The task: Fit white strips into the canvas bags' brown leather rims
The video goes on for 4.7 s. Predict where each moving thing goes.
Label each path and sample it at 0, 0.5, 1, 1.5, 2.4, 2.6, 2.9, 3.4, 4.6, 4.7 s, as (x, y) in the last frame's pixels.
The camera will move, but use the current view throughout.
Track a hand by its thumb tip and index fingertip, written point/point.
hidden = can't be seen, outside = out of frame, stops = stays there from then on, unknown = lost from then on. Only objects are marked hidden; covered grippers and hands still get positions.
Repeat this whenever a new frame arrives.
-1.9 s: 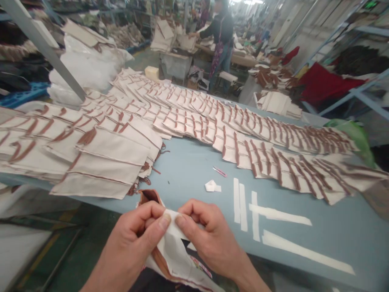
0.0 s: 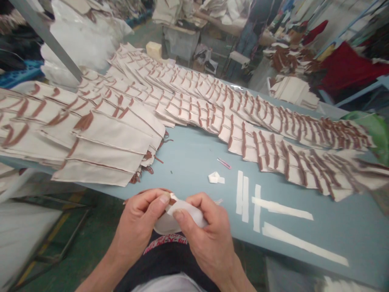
cream canvas bag with brown leather rim: (165, 221) (164, 225) (163, 223) (168, 221) (164, 227) (162, 231) (170, 235) (175, 222) (184, 215) (185, 214)
white strip: (188, 211) (187, 211) (185, 208) (186, 208) (180, 223) (181, 226) (196, 248) outside (194, 274) (193, 272)
left hand: (169, 195)/(172, 208) (169, 199)/(169, 221) (167, 198)/(167, 217) (170, 207)/(174, 212) (167, 205)/(174, 214) (170, 204)/(172, 214) (179, 210)/(180, 223) (174, 235)/(171, 258) (177, 227)/(191, 224) (178, 226)/(191, 224)
right hand: (175, 207)/(182, 221) (174, 209)/(183, 220) (174, 202)/(182, 215) (173, 204)/(182, 213) (171, 198)/(174, 213) (176, 193)/(174, 214) (190, 208)/(183, 182) (163, 253)/(201, 242) (188, 227)/(194, 229) (188, 226)/(195, 227)

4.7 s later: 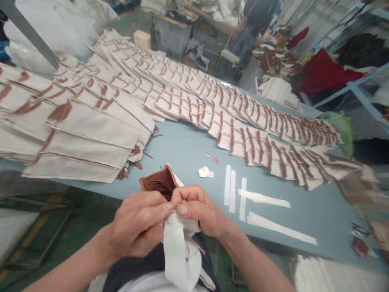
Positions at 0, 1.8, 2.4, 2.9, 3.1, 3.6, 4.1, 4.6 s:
cream canvas bag with brown leather rim: (170, 203) (170, 235) (178, 234) (160, 234) (168, 247) (165, 247) (180, 276) outside
left hand: (164, 215)/(177, 212) (180, 284)/outside outside (142, 179)/(158, 166) (177, 185)/(190, 184) (129, 173)/(117, 197) (154, 212)/(162, 224) (148, 236)/(138, 255)
right hand: (172, 213)/(181, 215) (186, 252)/(190, 249) (166, 231)/(182, 234) (169, 228)/(197, 217) (161, 239)/(193, 220) (184, 218)/(191, 212) (180, 239)/(190, 238) (165, 243)/(182, 245)

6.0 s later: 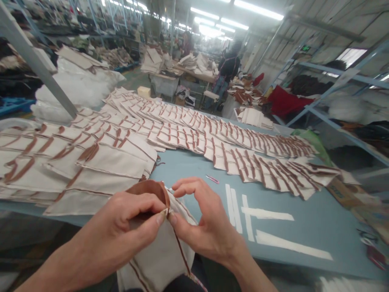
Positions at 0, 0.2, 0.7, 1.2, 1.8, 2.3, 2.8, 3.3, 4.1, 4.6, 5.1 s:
cream canvas bag with brown leather rim: (161, 247) (162, 234) (167, 227) (171, 230) (169, 238) (175, 240) (164, 243) (165, 257) (165, 259) (165, 255) (164, 236)
left hand: (164, 213)/(164, 233) (161, 207)/(166, 224) (165, 200)/(169, 213) (170, 206)/(173, 221) (162, 216)/(156, 231) (175, 216)/(166, 237) (169, 224)/(169, 241) (166, 234)/(169, 244) (170, 234)/(170, 251) (168, 231)/(162, 250) (160, 215)/(155, 229)
right hand: (172, 213)/(174, 204) (170, 204)/(172, 210) (175, 198)/(176, 206) (174, 204)/(178, 213) (167, 216)/(176, 218) (168, 216)/(180, 218) (177, 219)/(171, 216) (174, 230)/(174, 227) (178, 225)/(174, 239) (181, 222)/(176, 231) (172, 211)/(170, 215)

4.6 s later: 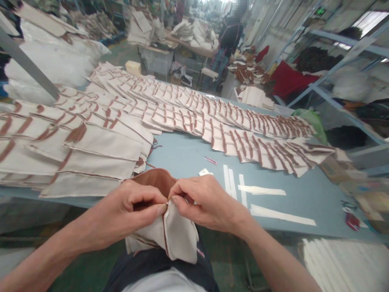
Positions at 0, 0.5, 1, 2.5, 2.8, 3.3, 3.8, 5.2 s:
cream canvas bag with brown leather rim: (163, 227) (161, 211) (162, 214) (169, 216) (166, 222) (157, 215) (163, 218) (181, 229)
left hand: (165, 205)/(159, 223) (155, 191)/(152, 205) (153, 196)/(157, 208) (155, 207)/(163, 212) (152, 213)/(159, 221) (153, 223)/(150, 240) (165, 213)/(171, 225) (175, 228)/(157, 246)
right hand: (178, 197)/(173, 205) (168, 187)/(166, 192) (172, 203)/(176, 204) (172, 210)/(167, 215) (158, 223)/(165, 221) (177, 230)/(170, 236) (180, 214)/(178, 219) (179, 209)/(188, 218)

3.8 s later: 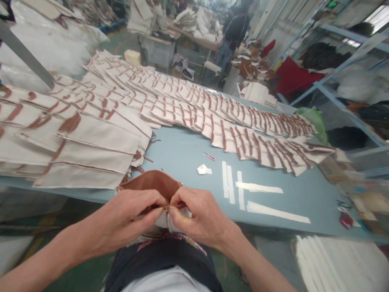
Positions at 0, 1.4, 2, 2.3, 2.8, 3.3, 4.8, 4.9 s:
cream canvas bag with brown leather rim: (157, 213) (174, 224) (167, 221) (167, 231) (166, 237) (147, 243) (144, 247) (146, 246)
left hand: (158, 207)/(164, 219) (167, 223)/(148, 240) (177, 239)/(154, 249) (174, 277)/(144, 239) (154, 215)/(145, 222) (156, 204)/(148, 223) (159, 223)/(136, 245) (161, 225)/(146, 240)
right hand: (174, 208)/(172, 214) (172, 203)/(182, 213) (174, 216)/(180, 221) (139, 271)/(185, 249) (206, 174)/(213, 192) (160, 233)/(174, 213) (159, 224)/(166, 230) (160, 221)/(165, 226)

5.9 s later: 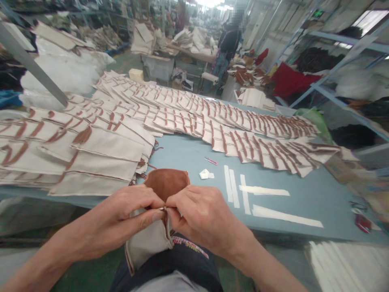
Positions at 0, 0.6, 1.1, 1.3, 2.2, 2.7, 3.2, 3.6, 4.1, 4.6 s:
cream canvas bag with brown leather rim: (157, 229) (150, 230) (151, 226) (149, 226) (152, 225) (152, 225) (154, 227) (153, 224) (146, 224) (150, 223)
left hand: (161, 211)/(159, 224) (152, 211)/(139, 225) (155, 203)/(147, 216) (152, 200)/(147, 214) (147, 208)/(159, 214) (141, 205)/(162, 210) (143, 208)/(162, 213) (143, 212)/(153, 215) unknown
right hand: (169, 201)/(172, 215) (165, 208)/(165, 213) (165, 199)/(166, 203) (167, 199)/(164, 200) (155, 226)/(167, 214) (158, 215)/(167, 211) (159, 213)/(167, 214) (147, 228)/(165, 222) (167, 217)/(164, 219) (168, 214)/(168, 217)

